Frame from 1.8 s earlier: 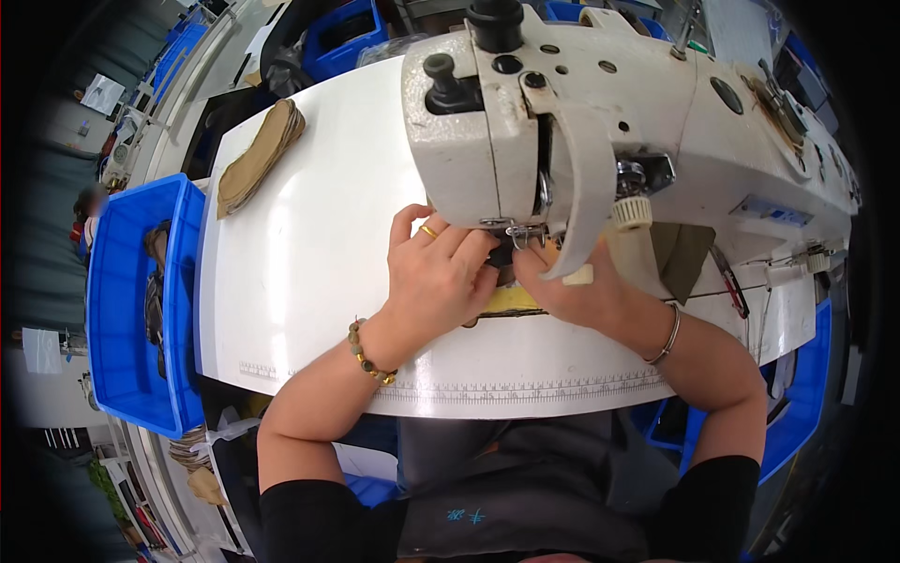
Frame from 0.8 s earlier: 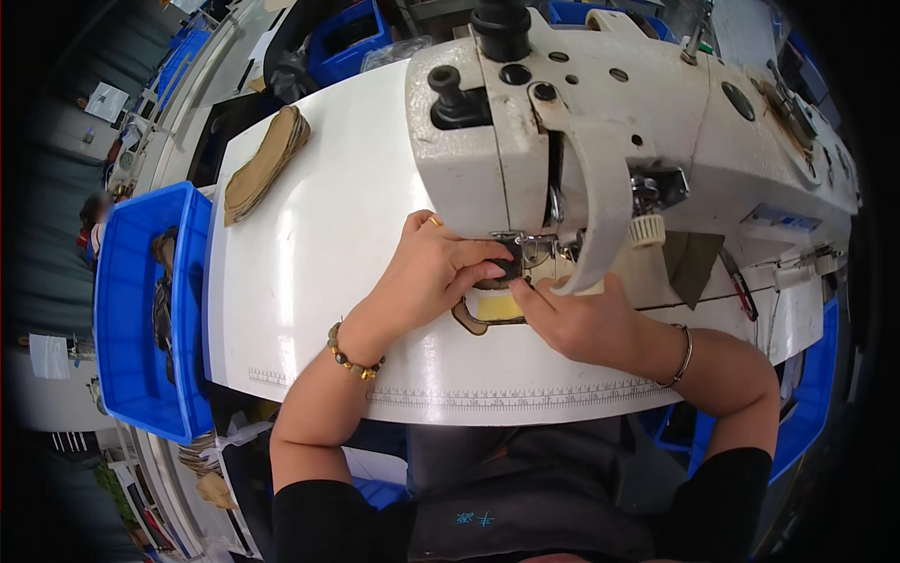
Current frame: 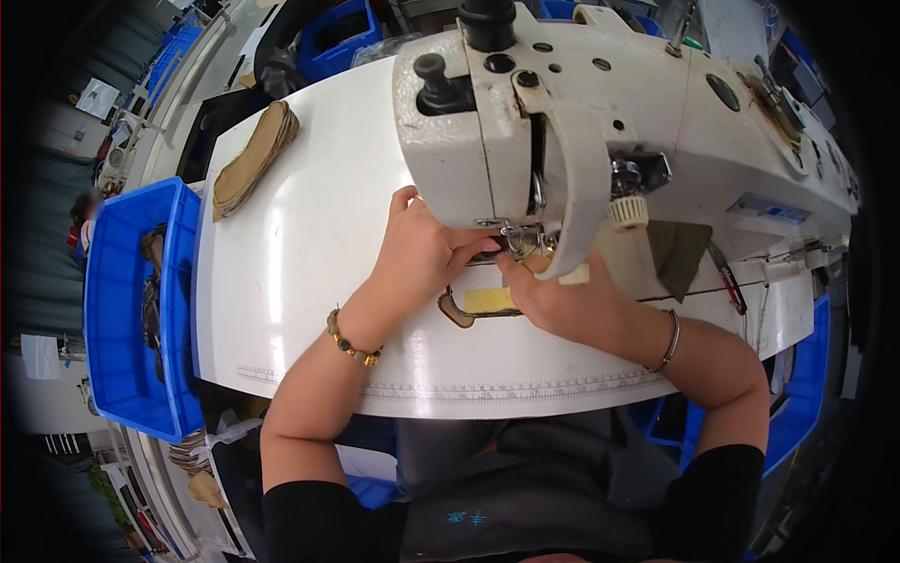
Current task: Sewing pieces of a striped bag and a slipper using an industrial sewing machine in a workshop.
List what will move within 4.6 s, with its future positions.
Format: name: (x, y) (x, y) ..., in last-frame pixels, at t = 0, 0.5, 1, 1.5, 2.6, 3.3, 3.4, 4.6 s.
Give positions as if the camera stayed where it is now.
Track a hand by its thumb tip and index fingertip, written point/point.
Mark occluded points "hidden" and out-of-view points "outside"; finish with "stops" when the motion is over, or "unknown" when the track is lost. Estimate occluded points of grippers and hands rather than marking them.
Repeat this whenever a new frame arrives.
small brown plaid fabric piece with tan lining: (485, 246) (480, 245) (465, 236) (463, 234) (451, 216) (477, 244) stops
left hand: (484, 253)/(487, 240) (497, 241)/(490, 214) (488, 241)/(459, 199) (492, 244)/(474, 224) (485, 258)/(490, 236) (486, 265)/(493, 244) (486, 265)/(494, 242) (447, 235)/(462, 216)
right hand: (525, 286)/(504, 261) (514, 254)/(514, 251) (521, 252)/(512, 249) (520, 253)/(511, 247) (541, 285)/(516, 262) (528, 277)/(513, 253) (528, 278)/(512, 254) (519, 301)/(528, 300)

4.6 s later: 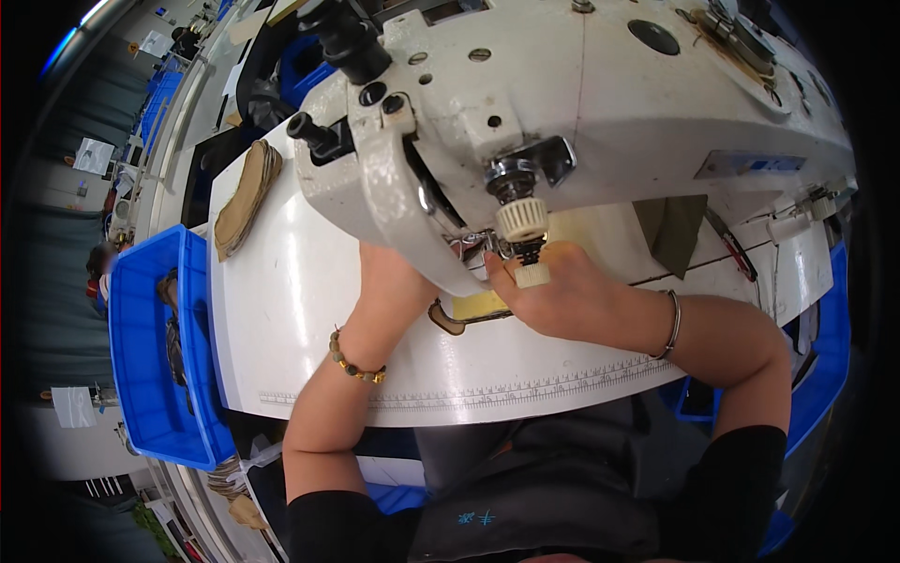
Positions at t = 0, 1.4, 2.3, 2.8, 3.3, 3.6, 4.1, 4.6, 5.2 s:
small brown plaid fabric piece with tan lining: (464, 253) (383, 281) (407, 272) (422, 280) (415, 280) (412, 283) (408, 288) (418, 286) (416, 304)
left hand: (438, 243)/(448, 222) (469, 240)/(450, 226) (467, 287)/(461, 262) (449, 271)/(459, 257) (471, 277)/(478, 263) (466, 272)/(469, 265) (458, 271)/(473, 260) (453, 269)/(458, 255) (443, 276)/(465, 261)
right hand: (515, 299)/(524, 297) (519, 317)/(527, 316) (521, 274)/(507, 260) (523, 290)/(499, 277) (525, 280)/(509, 268) (521, 292)/(502, 277) (511, 309)/(516, 305) (506, 303)/(507, 300) (510, 307)/(513, 305)

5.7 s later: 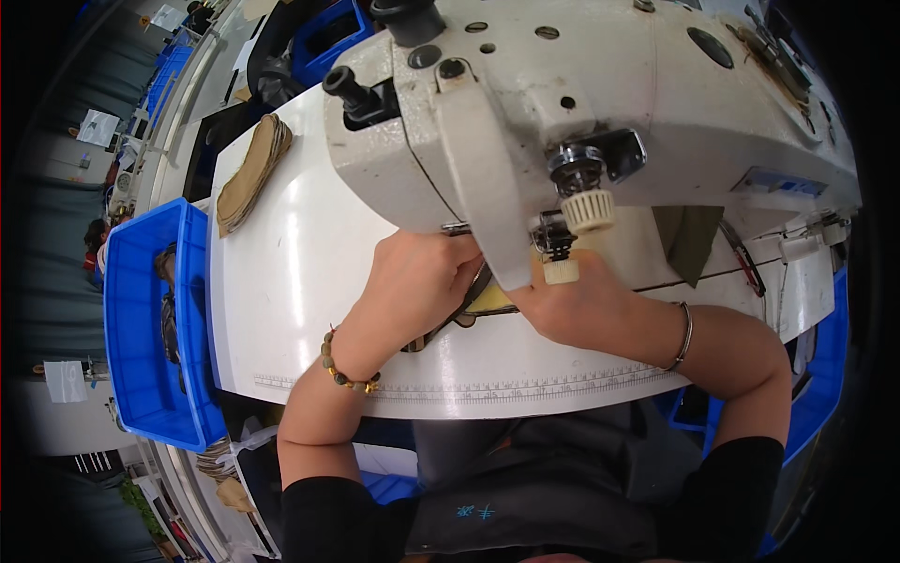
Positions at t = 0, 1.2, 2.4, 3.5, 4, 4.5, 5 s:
small brown plaid fabric piece with tan lining: (443, 307) (461, 315) (473, 323) (462, 303) (465, 299) stops
left hand: (469, 261)/(466, 256) (475, 263)/(483, 248) (475, 300)/(515, 274) (457, 314)/(473, 316) (477, 339)/(484, 344) (471, 310)/(496, 296) (467, 303)/(490, 282)
right hand: (527, 294)/(504, 273) (520, 299)/(524, 294) (520, 350)/(528, 327) (526, 313)/(530, 299) (520, 348)/(522, 338) (522, 331)/(524, 321) (519, 330)/(518, 321)

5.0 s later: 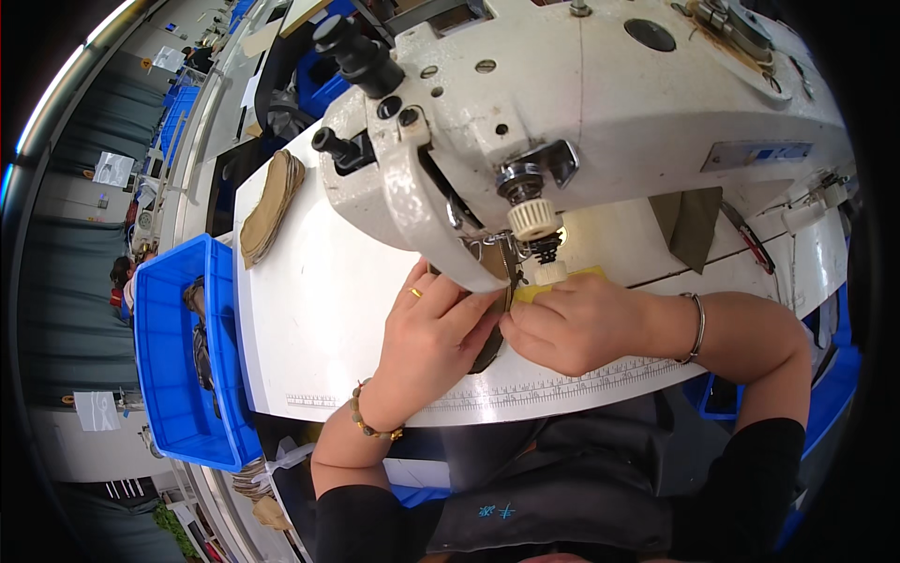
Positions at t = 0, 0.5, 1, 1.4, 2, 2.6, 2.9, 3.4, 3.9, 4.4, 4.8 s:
small brown plaid fabric piece with tan lining: (478, 303) (480, 305) (483, 306) (491, 308) (494, 302) (484, 288) (470, 291) (474, 289) (475, 264) (474, 262) (491, 262)
left hand: (480, 312)/(499, 290) (463, 296)/(477, 271) (481, 309)/(500, 290) (483, 327)/(506, 297) (501, 334)/(524, 301) (488, 297)/(503, 267) (489, 334)/(498, 300) (501, 326)/(518, 311) (500, 299)/(512, 286) (488, 284)/(498, 259) (472, 290)/(500, 268)
right hand: (531, 333)/(529, 325) (534, 335)/(525, 328) (535, 330)/(535, 321) (544, 363)/(542, 340) (548, 369)/(552, 353) (540, 333)/(534, 310) (541, 331)/(525, 303) (546, 357)/(531, 334) (538, 333)/(531, 313) (535, 316)/(528, 298) (530, 320)/(520, 299)

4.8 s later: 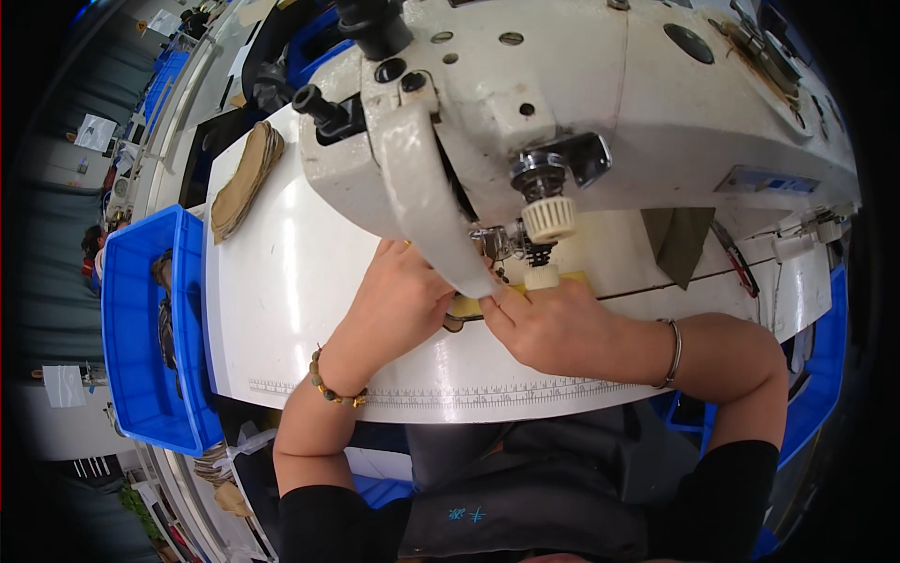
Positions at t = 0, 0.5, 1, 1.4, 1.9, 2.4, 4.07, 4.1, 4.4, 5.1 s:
small brown plaid fabric piece with tan lining: (471, 256) (451, 261) (434, 250) (420, 242) (409, 243) (408, 240) (442, 255) (443, 255) (445, 256) (403, 248)
left hand: (449, 284)/(480, 264) (449, 284)/(483, 260) (461, 271)/(473, 258) (467, 270)/(475, 256) (452, 281)/(460, 253) (456, 276)/(476, 253) (440, 263)/(430, 263) (439, 265)/(431, 263) (450, 285)/(467, 260) (460, 260)/(471, 244)
right hand: (506, 320)/(497, 298) (505, 319)/(492, 298) (511, 302)/(511, 297) (519, 298)/(517, 296) (531, 270)/(541, 268) (526, 293)/(525, 290) (528, 300)/(533, 297) (528, 299)/(531, 294) (522, 290)/(519, 275) (522, 299)/(531, 298)

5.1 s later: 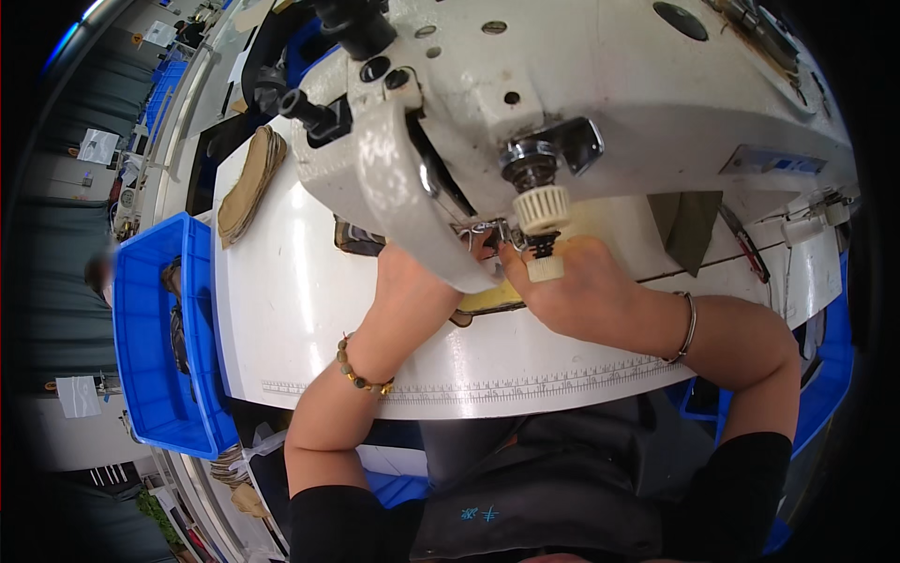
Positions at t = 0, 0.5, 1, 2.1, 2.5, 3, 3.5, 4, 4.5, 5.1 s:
small brown plaid fabric piece with tan lining: (411, 243) (396, 261) (571, 404) hidden hidden hidden hidden hidden hidden hidden
brown and red striped tote bag: hidden hidden hidden hidden (846, 202) hidden hidden (766, 497) (761, 478) (751, 463)
left hand: (468, 254)/(478, 237) (458, 288)/(465, 271) (550, 446)/(550, 442) (516, 346)/(515, 338) (515, 344)/(512, 340) (498, 348)/(493, 347) (520, 372)/(515, 369) (700, 408)/(690, 358) (715, 380)/(713, 382) (708, 389)/(710, 385)
right hand: (531, 291)/(540, 289) (527, 273)/(533, 270) (626, 410)/(619, 392) (757, 339)/(735, 357) unknown

